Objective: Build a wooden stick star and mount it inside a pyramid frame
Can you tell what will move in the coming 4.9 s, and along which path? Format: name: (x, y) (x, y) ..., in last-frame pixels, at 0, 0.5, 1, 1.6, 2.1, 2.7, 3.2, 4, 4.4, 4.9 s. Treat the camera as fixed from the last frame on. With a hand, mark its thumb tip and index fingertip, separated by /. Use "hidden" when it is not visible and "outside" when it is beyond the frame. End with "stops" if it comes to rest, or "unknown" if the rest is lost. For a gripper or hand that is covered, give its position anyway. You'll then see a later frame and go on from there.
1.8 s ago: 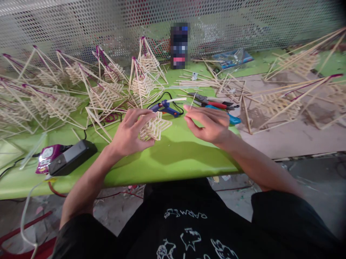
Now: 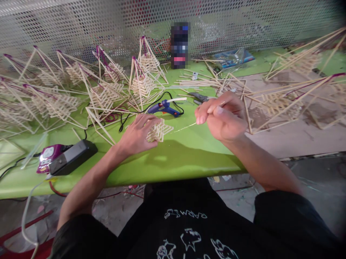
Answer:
small layered wooden stick star: (157, 131) (156, 125) (156, 123) (158, 124) (161, 127) (158, 127) stops
left hand: (154, 138)/(162, 121) (154, 135)/(158, 114) (154, 133)/(156, 112) (157, 134)/(160, 115) (160, 137)/(163, 119) (158, 137)/(160, 116) stops
right hand: (216, 110)/(212, 112) (187, 124)/(182, 124) (174, 131)/(170, 125) (174, 132)/(171, 132) (175, 135)/(171, 134) (179, 131)/(168, 132) (177, 132)/(172, 132) (182, 132)/(172, 132) (182, 130)/(173, 130) (180, 131)/(171, 131)

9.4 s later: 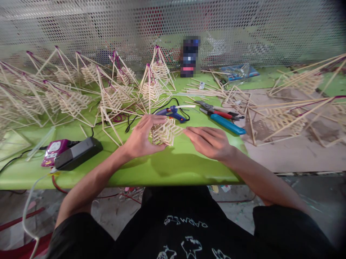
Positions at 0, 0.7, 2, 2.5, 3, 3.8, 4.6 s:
small layered wooden stick star: (167, 132) (167, 134) (169, 134) (168, 136) (168, 136) (171, 136) (173, 135)
left hand: (167, 143)/(168, 123) (167, 145)/(168, 123) (170, 149)/(165, 126) (164, 131)/(163, 132) (162, 128)/(162, 131) (157, 120)/(154, 124) (151, 120)/(148, 123)
right hand: (192, 137)/(182, 133) (190, 140)/(182, 136) (188, 141)/(181, 136) (186, 144)/(177, 141) (182, 138)/(179, 135) (185, 127)/(184, 127) (185, 128)/(186, 123)

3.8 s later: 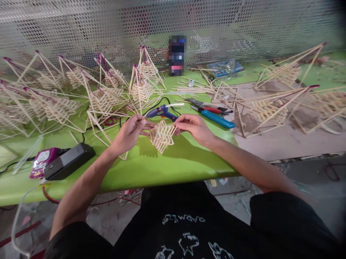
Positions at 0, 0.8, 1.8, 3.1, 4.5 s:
left hand: (147, 121)/(145, 125) (141, 121)/(139, 124) (157, 135)/(159, 130) (142, 122)/(144, 124) (153, 133)/(151, 136)
right hand: (175, 126)/(175, 125) (176, 127)/(177, 122) (174, 129)/(177, 121) (175, 130)/(174, 118) (175, 133)/(174, 122)

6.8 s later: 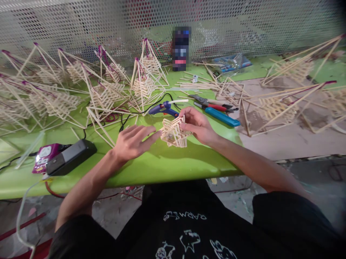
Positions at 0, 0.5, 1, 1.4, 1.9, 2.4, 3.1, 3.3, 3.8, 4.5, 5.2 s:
small layered wooden stick star: (174, 133) (169, 132) (163, 131) (169, 120) (171, 118) (171, 118) (168, 122) (167, 125) (171, 135) stops
left hand: (154, 135)/(162, 136) (155, 132)/(156, 129) (138, 122)/(120, 99) (153, 128)/(152, 119) (157, 133)/(157, 129) (156, 136)/(157, 136) (160, 134)/(160, 134) (159, 133)/(159, 132) (165, 135)/(163, 136) (165, 135)/(164, 137) (169, 145)/(163, 135)
right hand: (179, 126)/(180, 117) (177, 135)/(181, 124) (174, 143)/(181, 135) (177, 137)/(185, 133) (179, 136)/(186, 133) (179, 135)/(186, 135) (178, 137)/(185, 134) (176, 138)/(182, 136) (175, 143)/(183, 141) (175, 136)/(172, 129) (183, 135)/(179, 135)

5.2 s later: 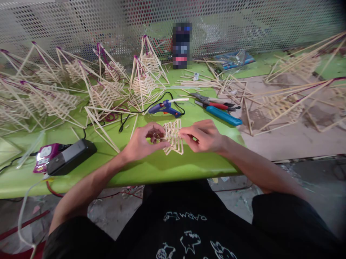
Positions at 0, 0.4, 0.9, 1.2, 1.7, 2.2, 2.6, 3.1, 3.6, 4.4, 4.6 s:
small layered wooden stick star: (170, 137) (170, 140) (170, 139) (171, 140) (169, 139) (169, 140) (169, 139) (169, 138) (170, 139) (165, 139) (164, 140)
left hand: (169, 145)/(163, 134) (170, 145)/(164, 136) (169, 144)/(164, 133) (169, 143)/(164, 134) (170, 143)/(165, 135) (168, 143)/(165, 134) (169, 143)/(164, 135) (167, 142)/(164, 134) (166, 143)/(165, 136) (157, 139)/(156, 138) (157, 139)/(154, 138)
right hand: (183, 134)/(179, 134) (185, 136)/(183, 138) (193, 135)/(192, 137) (203, 131)/(205, 133) (183, 148)/(181, 142) (178, 136)/(175, 136) (178, 140)/(176, 140) (184, 134)/(185, 136) (187, 124)/(186, 124) (187, 129)/(183, 131) (186, 129)/(183, 131)

